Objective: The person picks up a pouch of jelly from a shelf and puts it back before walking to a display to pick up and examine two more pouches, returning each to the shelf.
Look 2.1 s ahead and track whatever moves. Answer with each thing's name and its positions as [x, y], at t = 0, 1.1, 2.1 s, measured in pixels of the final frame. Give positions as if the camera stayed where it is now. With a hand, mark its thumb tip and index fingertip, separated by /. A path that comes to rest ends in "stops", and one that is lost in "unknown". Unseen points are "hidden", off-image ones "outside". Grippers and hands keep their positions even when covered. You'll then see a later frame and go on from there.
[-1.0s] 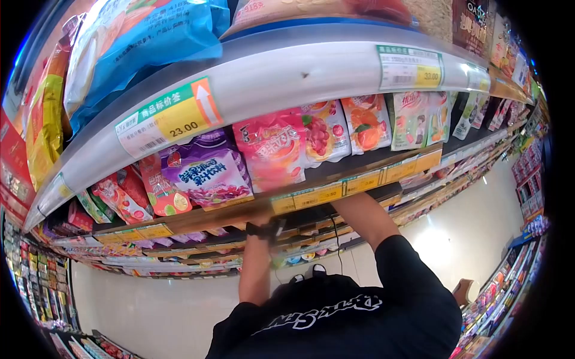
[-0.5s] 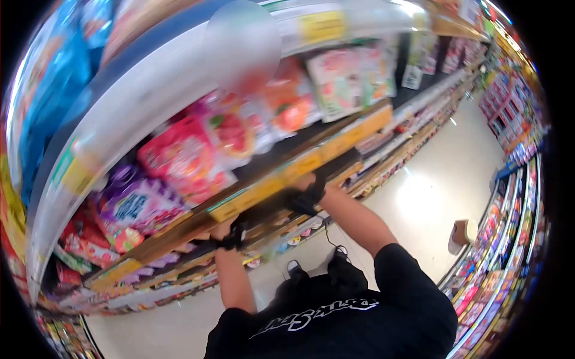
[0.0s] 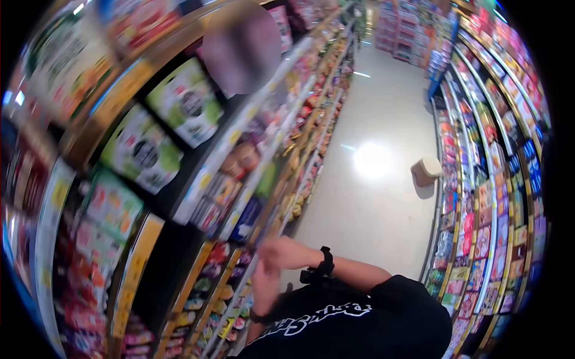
left hand: [278, 263]/[269, 253] [388, 102]/[388, 100] [402, 68]/[400, 69]
right hand: [268, 258]/[258, 252] [384, 97]/[382, 93] [409, 67]/[409, 68]

